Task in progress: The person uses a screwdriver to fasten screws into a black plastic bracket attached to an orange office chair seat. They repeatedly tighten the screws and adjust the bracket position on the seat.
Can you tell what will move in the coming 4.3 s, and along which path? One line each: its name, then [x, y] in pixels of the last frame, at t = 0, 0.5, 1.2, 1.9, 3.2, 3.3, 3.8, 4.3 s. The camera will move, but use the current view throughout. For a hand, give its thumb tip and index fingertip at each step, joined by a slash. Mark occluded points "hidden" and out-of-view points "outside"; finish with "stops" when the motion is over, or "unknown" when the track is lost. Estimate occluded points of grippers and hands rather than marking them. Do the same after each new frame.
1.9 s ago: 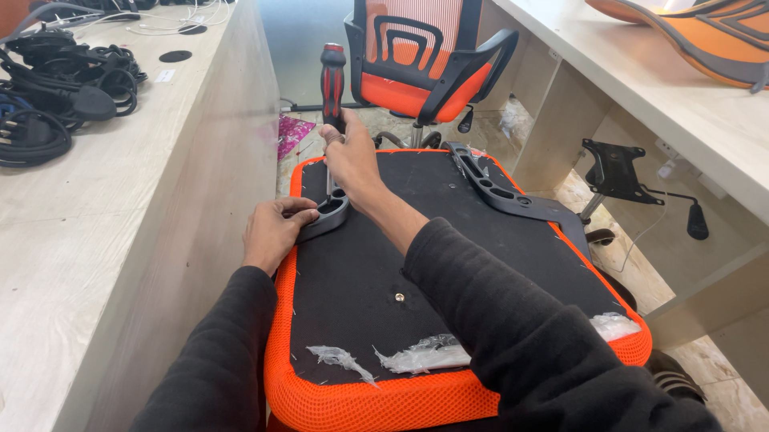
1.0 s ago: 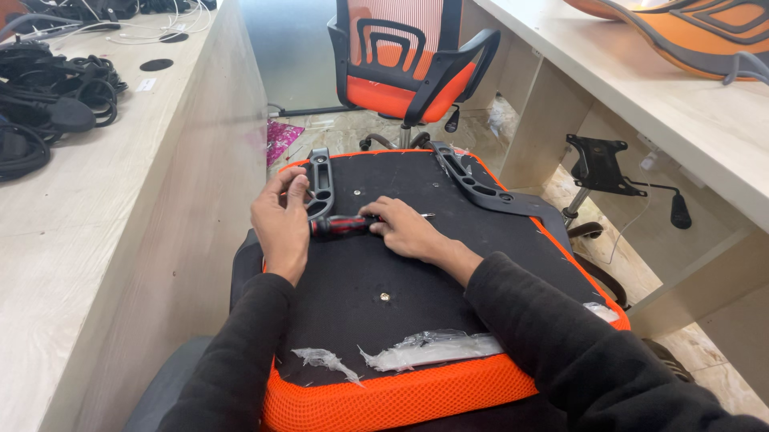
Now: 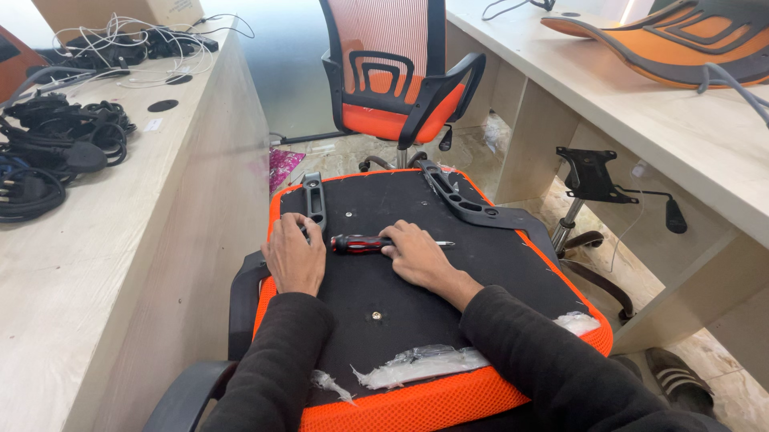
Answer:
red and black screwdriver: [379, 245] [467, 177] [490, 204] [482, 172] [440, 132] [437, 134] [432, 139] [432, 142]
orange chair seat with black underside and brackets: [415, 286] [406, 280] [408, 292] [402, 294] [409, 303] stops
left hand: [310, 223]/[306, 224] [324, 232]/[300, 220] [329, 250]/[299, 261] [363, 240]/[354, 228] [412, 201]/[413, 205] [412, 201]/[414, 204] [417, 203]/[420, 201] [430, 207]/[429, 198]
right hand: [386, 250]/[384, 238] [469, 181]/[480, 185] [495, 206]/[509, 212] [479, 177]/[494, 179] [434, 141]/[431, 138] [432, 142]/[428, 140] [431, 149]/[426, 144] [433, 154]/[425, 150]

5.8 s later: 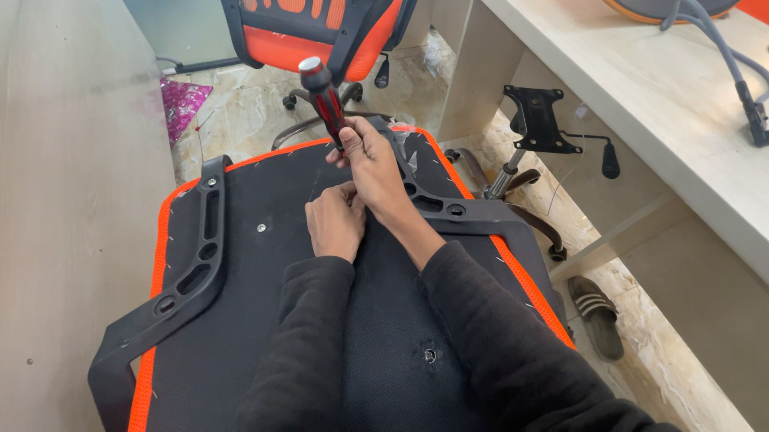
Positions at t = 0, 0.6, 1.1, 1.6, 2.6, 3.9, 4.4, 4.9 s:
red and black screwdriver: [334, 120] [338, 132] [332, 137] [339, 129] [360, 125] [355, 120] stops
right hand: [345, 128]/[332, 127] [342, 151]/[336, 140] [336, 154]/[337, 143] [347, 146]/[340, 139] [353, 149]/[360, 136] [349, 147]/[359, 134] [351, 146]/[349, 135] [349, 144]/[352, 136]

